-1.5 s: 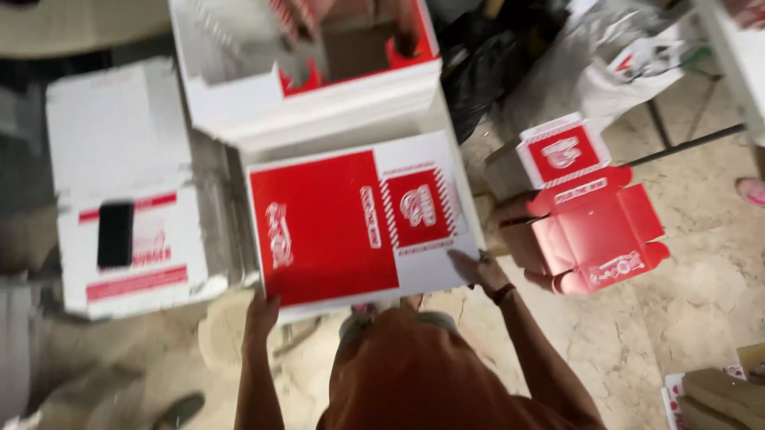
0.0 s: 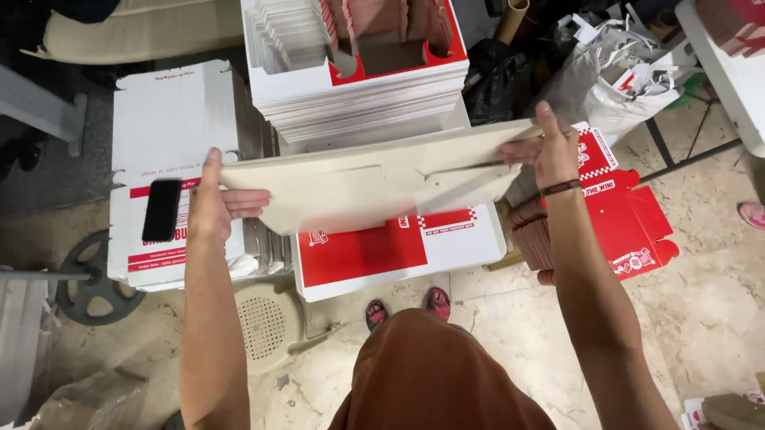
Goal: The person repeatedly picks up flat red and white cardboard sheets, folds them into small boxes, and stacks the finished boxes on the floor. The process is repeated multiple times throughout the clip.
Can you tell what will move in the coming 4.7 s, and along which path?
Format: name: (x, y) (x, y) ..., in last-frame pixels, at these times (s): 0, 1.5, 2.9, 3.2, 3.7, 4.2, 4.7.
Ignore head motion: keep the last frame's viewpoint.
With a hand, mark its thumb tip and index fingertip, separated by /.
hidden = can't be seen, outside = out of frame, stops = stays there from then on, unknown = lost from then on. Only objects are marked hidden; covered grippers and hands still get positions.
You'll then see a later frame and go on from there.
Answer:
red and white die-cut cardboard sheets (outer frame): (382, 182) (388, 248) (387, 239) (391, 234) (399, 236) stops
left hand: (209, 152)/(233, 179) (461, 273)/(455, 222) (442, 257)/(463, 212) (425, 282)/(458, 244) (433, 275)/(457, 238) (402, 195)/(397, 174) (405, 229)/(405, 191)
right hand: (546, 106)/(537, 127) (490, 289)/(491, 290) (515, 175)/(528, 180) (502, 281)/(490, 288) (472, 281)/(463, 283) (452, 280)/(440, 279) (442, 270)/(439, 274)

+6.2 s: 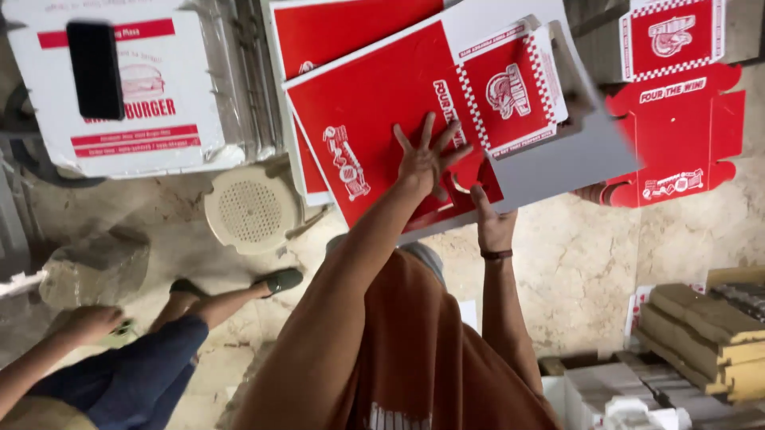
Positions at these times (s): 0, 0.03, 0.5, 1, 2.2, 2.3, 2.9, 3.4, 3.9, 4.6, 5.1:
red and white die-cut cardboard sheets (outer frame): (448, 119) (454, 125) (446, 132) (455, 133) (434, 124) (438, 125) (442, 131) (436, 147) (399, 147) (382, 128) (409, 131)
left hand: (445, 211)/(469, 154) (450, 212)/(470, 154) (399, 150)/(392, 106) (346, 94)/(326, 68) (363, 206)/(395, 167) (356, 190)/(398, 155) (356, 182)/(391, 130) (342, 158)/(325, 119) (436, 253)/(440, 258) (474, 211)/(487, 157) (497, 180)/(510, 133)
right hand: (475, 190)/(486, 179) (474, 191)/(485, 180) (478, 192)/(459, 191) (392, 218)/(380, 243) (380, 233)/(384, 225) (374, 233)/(379, 228) (364, 242)/(369, 233) (429, 241)/(435, 246) (482, 137)/(530, 100) (499, 208)/(480, 204) (517, 183)/(501, 213)

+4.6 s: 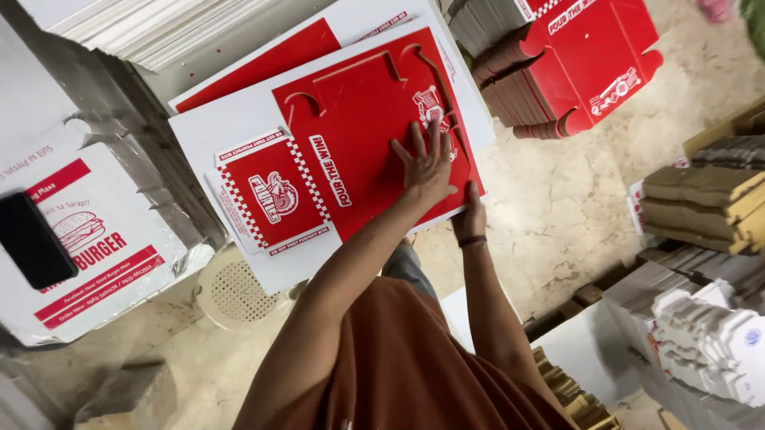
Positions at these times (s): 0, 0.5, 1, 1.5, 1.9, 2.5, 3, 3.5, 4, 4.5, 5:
red and white die-cut cardboard sheets (outer frame): (335, 153) (361, 145) (363, 142) (361, 142) (362, 139) (357, 133) (357, 139) (367, 153) (353, 143) (354, 154) (362, 154)
left hand: (457, 190)/(445, 136) (464, 152)/(456, 103) (458, 163)/(452, 118) (453, 150)/(467, 111) (470, 159)/(464, 115) (392, 216)/(381, 157) (382, 210)/(382, 151) (387, 206)/(385, 148) (294, 262)/(253, 260) (293, 262)/(286, 265) (198, 224)/(187, 245)
right hand: (477, 177)/(458, 180) (483, 148)/(481, 180) (480, 152)/(475, 172) (478, 150)/(484, 166) (487, 142)/(495, 153) (392, 212)/(400, 231) (388, 211)/(406, 221) (394, 218)/(399, 222) (497, 188)/(494, 200) (471, 116)/(479, 116) (476, 46)/(488, 47)

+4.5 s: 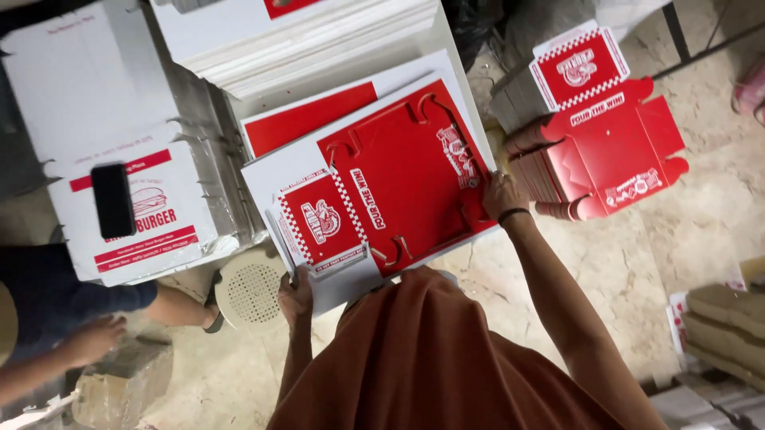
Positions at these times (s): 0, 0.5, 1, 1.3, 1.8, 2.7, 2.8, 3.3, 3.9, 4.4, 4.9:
red and white die-cut cardboard sheets (outer frame): (373, 189) (369, 185) (351, 156) (379, 212) outside outside outside outside stops
red flat box blanks: hidden (398, 188) (398, 188) (398, 188) (398, 188) (398, 188) (398, 188) (398, 188) (375, 200) (413, 170) (668, 89)
left hand: (299, 268)/(293, 271) (230, 211)/(218, 227) (150, 181)/(154, 231) (179, 216)/(168, 270) outside (234, 65)/(229, 17) (235, 64)/(227, 16) (231, 114)/(186, 103) (271, 230)/(265, 221) (306, 162)/(302, 150) outside
right hand: (486, 180)/(496, 182) (479, 120)/(492, 123) (526, 62)/(542, 108) (543, 131)/(540, 141) outside (405, 4)/outside (408, 3)/outside (456, 78)/(473, 40) (449, 170)/(464, 161) (529, 170)/(527, 172) (743, 185)/(745, 185)

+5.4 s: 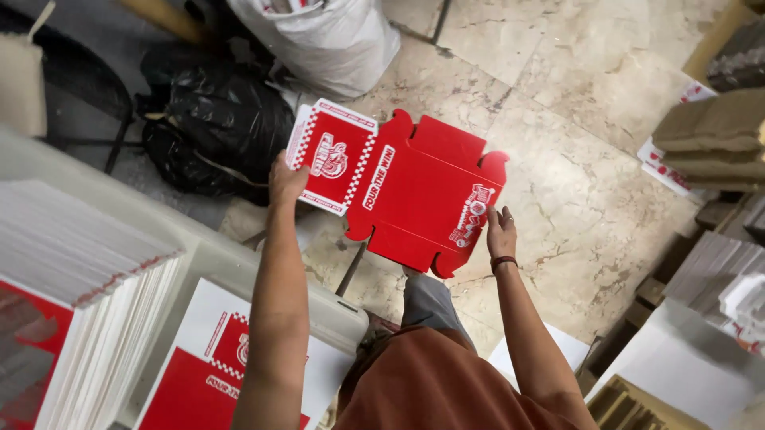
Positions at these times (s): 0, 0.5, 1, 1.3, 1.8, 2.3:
red and white printed cardboard sheets: (221, 376) (221, 376) (221, 376) (242, 384) (238, 394) (234, 402)
left hand: (307, 168)/(283, 151) (311, 164)/(281, 146) (239, 412)/(210, 424) outside outside outside
right hand: (490, 204)/(503, 209) (466, 204)/(481, 204) (350, 305)/(355, 296) (329, 316)/(336, 306) (313, 332)/(334, 310) (308, 355)/(328, 333)

